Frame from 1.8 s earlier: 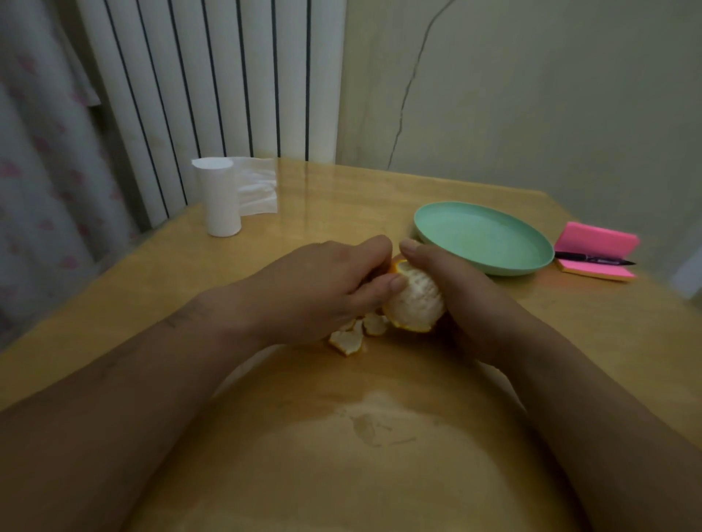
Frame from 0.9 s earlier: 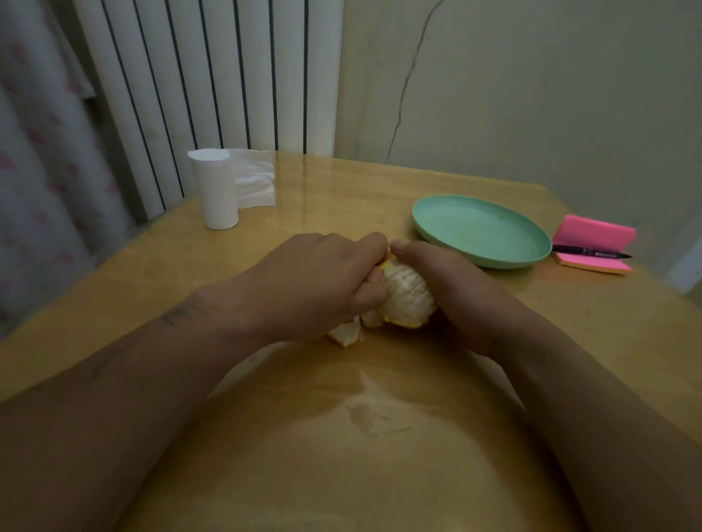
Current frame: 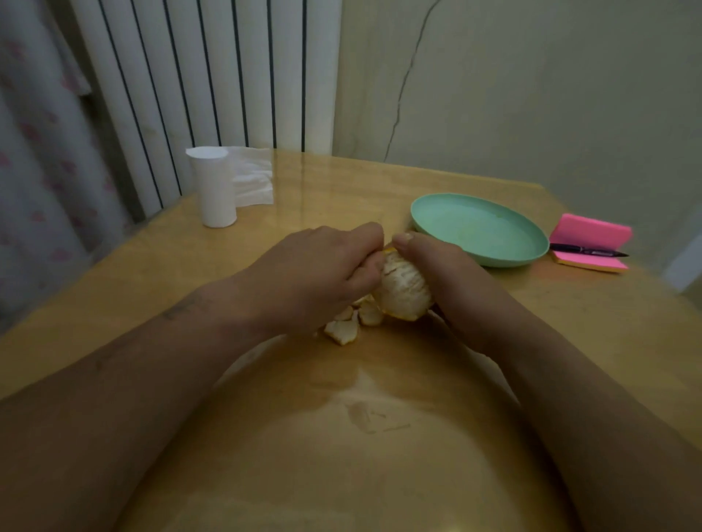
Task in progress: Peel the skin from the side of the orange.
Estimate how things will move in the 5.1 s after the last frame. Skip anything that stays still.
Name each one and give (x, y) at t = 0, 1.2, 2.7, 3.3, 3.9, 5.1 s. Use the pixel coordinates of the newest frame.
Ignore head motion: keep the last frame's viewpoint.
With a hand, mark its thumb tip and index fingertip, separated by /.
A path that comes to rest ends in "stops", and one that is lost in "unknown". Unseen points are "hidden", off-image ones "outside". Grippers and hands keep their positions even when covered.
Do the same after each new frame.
orange: (404, 286) (400, 279) (402, 287) (404, 277) (410, 264) (399, 260)
large piece of orange peel: hidden hidden hidden hidden (381, 243) (361, 319)
left hand: (384, 257)/(367, 269) (392, 256)/(369, 272) (400, 268)/(381, 268) (378, 236)/(363, 272) (375, 216)/(373, 261) (393, 276)/(376, 259)
right hand: (395, 234)/(379, 264) (393, 230)/(374, 251) (394, 226)/(373, 248) (404, 232)/(399, 258) (416, 214)/(390, 231) (415, 210)/(379, 230)

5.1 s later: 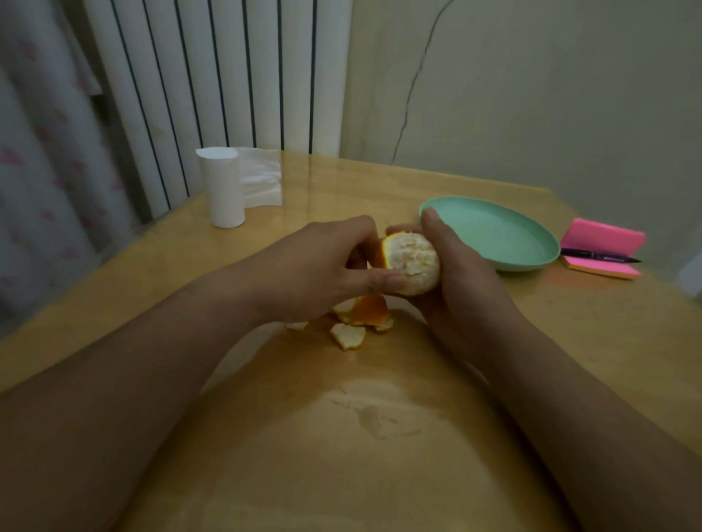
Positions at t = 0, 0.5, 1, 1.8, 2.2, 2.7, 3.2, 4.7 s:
orange: (409, 263) (415, 259) (411, 262) (408, 256) (413, 253) (424, 254) (406, 261) (408, 266)
left hand: (404, 279)/(386, 262) (393, 254)/(390, 252) (386, 248)/(382, 256) (394, 240)/(384, 256) (370, 209)/(371, 248) (366, 270)/(373, 260) (387, 255)/(380, 245) (393, 248)/(370, 276)
right hand: (427, 212)/(390, 233) (418, 229)/(394, 225) (399, 240)/(386, 231) (412, 228)/(387, 220) (410, 242)/(387, 219) (423, 233)/(391, 243) (381, 280)/(388, 233) (377, 287)/(385, 251)

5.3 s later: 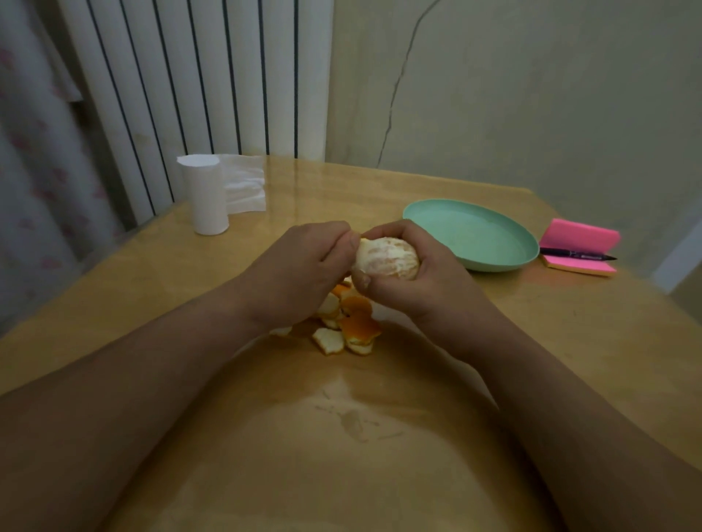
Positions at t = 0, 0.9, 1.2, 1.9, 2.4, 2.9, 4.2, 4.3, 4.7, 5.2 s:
orange: (386, 263) (386, 272) (386, 268) (388, 267) (389, 265) (390, 261) (398, 252) (398, 253) (392, 260) (389, 261)
left hand: (354, 235)/(342, 272) (364, 253)/(361, 267) (373, 267)/(371, 251) (367, 263)/(353, 269) (360, 256)/(341, 273) (364, 247)/(349, 270) (357, 230)/(350, 272) (355, 249)/(348, 272) (374, 250)/(368, 262) (365, 246)/(365, 258)
right hand: (359, 284)/(368, 246) (364, 296)/(371, 244) (362, 294)/(373, 241) (365, 289)/(372, 245) (364, 291)/(374, 246) (365, 287)/(377, 241) (376, 270)/(384, 225) (378, 268)/(385, 227) (391, 242)/(378, 228) (381, 243)/(375, 233)

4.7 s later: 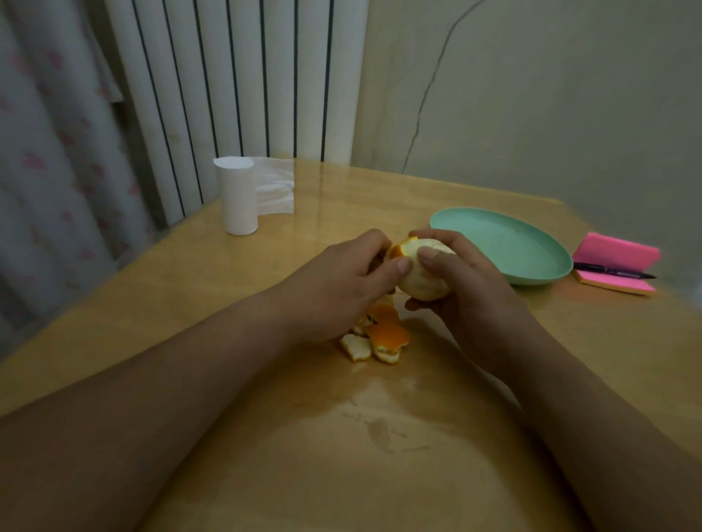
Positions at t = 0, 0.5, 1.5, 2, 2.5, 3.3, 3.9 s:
orange: (423, 269) (420, 270) (438, 265) (422, 270) (419, 276) (417, 271) (414, 277)
left hand: (406, 259)/(398, 270) (396, 254)/(395, 266) (359, 229)/(388, 241) (407, 257)/(404, 262) (398, 265)/(394, 269) (388, 248)/(393, 258) (389, 257)/(376, 270)
right hand: (423, 251)/(410, 236) (413, 252)/(406, 242) (439, 244)/(417, 246) (397, 292)/(407, 241) (392, 295)/(402, 251) (393, 293)/(405, 249) (393, 302)/(398, 252)

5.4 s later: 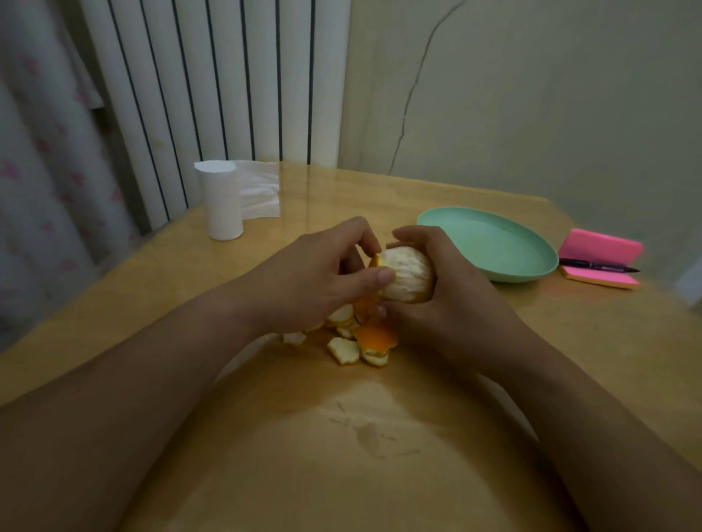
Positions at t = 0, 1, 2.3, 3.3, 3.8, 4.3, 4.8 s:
orange: (404, 274) (405, 269) (407, 279) (415, 274) (418, 276) (412, 271) (405, 281)
left hand: (388, 270)/(383, 260) (383, 248)/(377, 266) (388, 276)/(373, 277) (370, 236)/(372, 264) (401, 283)/(386, 268) (390, 275)/(381, 265) (380, 266)/(374, 276)
right hand: (374, 308)/(392, 231) (381, 295)/(395, 243) (404, 246)/(383, 272) (416, 246)/(385, 269) (419, 240)/(387, 270) (422, 248)/(394, 236) (416, 258)/(386, 257)

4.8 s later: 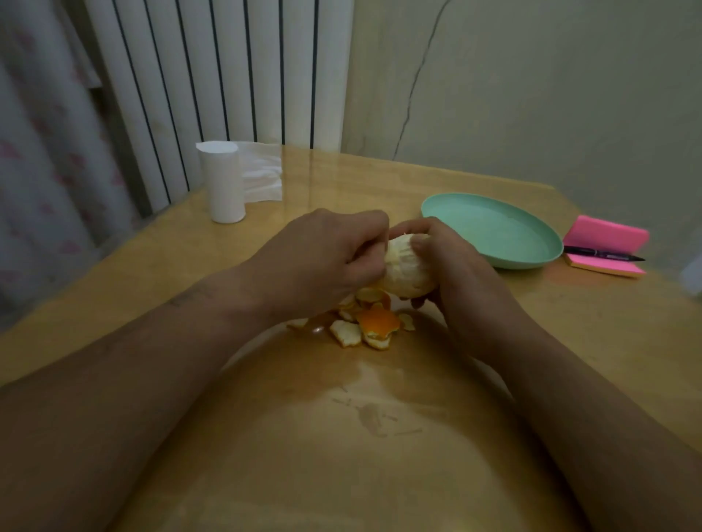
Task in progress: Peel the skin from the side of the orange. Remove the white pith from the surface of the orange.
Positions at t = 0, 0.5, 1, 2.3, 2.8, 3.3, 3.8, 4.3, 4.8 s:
orange: (408, 265) (425, 261) (418, 271) (426, 265) (422, 261) (411, 256) (414, 256) (424, 248) (424, 247)
left hand: (384, 249)/(378, 259) (399, 267)/(390, 256) (389, 278)/(374, 273) (391, 245)/(382, 267) (385, 263)/(383, 270) (381, 245)/(372, 278) (381, 240)/(371, 277) (368, 262)/(346, 280) (374, 256)/(369, 273)
right hand: (420, 242)/(390, 241) (433, 239)/(392, 244) (420, 249)/(382, 262) (431, 244)/(392, 256) (429, 242)/(401, 226) (406, 254)/(400, 223) (416, 249)/(400, 221) (440, 236)/(409, 214) (437, 231)/(410, 218)

